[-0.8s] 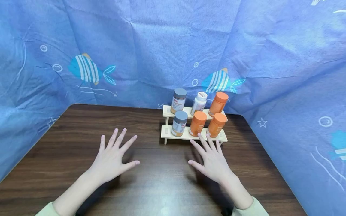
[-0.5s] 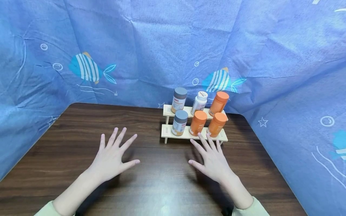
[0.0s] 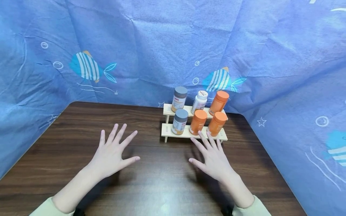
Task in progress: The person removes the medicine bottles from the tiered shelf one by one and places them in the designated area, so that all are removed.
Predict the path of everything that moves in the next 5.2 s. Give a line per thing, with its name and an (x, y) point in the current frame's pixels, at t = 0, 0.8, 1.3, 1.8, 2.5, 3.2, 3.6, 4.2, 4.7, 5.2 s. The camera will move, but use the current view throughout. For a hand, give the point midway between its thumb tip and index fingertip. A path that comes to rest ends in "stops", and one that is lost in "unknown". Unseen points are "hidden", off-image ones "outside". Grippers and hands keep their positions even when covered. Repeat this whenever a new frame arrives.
left hand: (137, 145) (140, 124) (148, 110) (161, 98) (175, 93) (180, 92) (179, 92) (179, 92) (178, 92) (173, 88)
right hand: (190, 150) (211, 136) (226, 127) (230, 127) (227, 130) (223, 133) stops

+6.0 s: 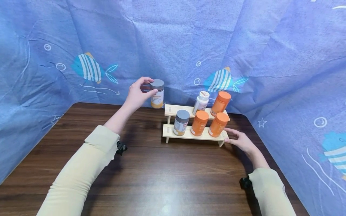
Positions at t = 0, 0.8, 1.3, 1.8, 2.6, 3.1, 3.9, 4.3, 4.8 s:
gray-capped medicine bottle: (157, 94) (147, 103) (147, 108) (147, 112) stops
left hand: (155, 85) (143, 96) (143, 103) (143, 107) (143, 107) (144, 101) (156, 91) (167, 87) (181, 86)

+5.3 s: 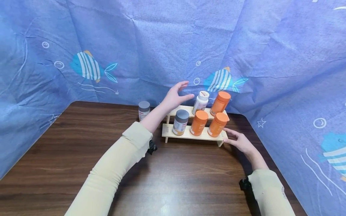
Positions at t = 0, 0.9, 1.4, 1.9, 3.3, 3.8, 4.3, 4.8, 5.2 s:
white medicine bottle: (201, 103) (201, 103) (202, 103) (200, 103) (190, 96) (181, 95) (170, 96) (158, 97) (146, 97)
left hand: (192, 87) (204, 91) (206, 94) (204, 93) (192, 86) (182, 85) (171, 86) (157, 87) (143, 89)

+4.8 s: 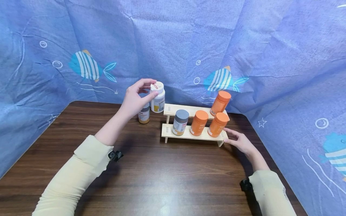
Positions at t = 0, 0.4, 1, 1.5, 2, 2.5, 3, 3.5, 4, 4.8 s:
white medicine bottle: (157, 97) (145, 97) (131, 101) (128, 106) (126, 110) stops
left hand: (156, 87) (142, 88) (128, 94) (125, 98) (123, 101) (124, 105) (123, 104) (124, 100) (128, 95) (146, 89)

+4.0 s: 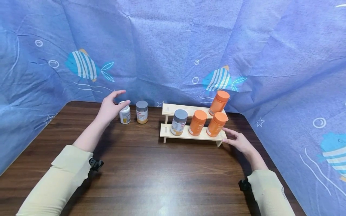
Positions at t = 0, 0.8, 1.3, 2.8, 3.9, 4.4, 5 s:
left hand: (126, 95) (144, 89) (158, 85) (207, 88) (222, 90) (227, 92) (226, 96)

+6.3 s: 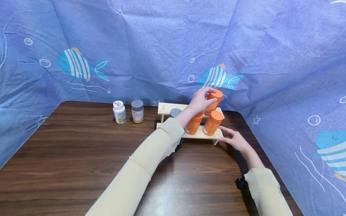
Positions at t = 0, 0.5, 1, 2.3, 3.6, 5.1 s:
orange medicine bottle: (213, 103) (213, 102) (211, 99) (198, 91) (173, 93) (115, 99)
left hand: (217, 96) (217, 95) (216, 92) (203, 81) (176, 82) (110, 90)

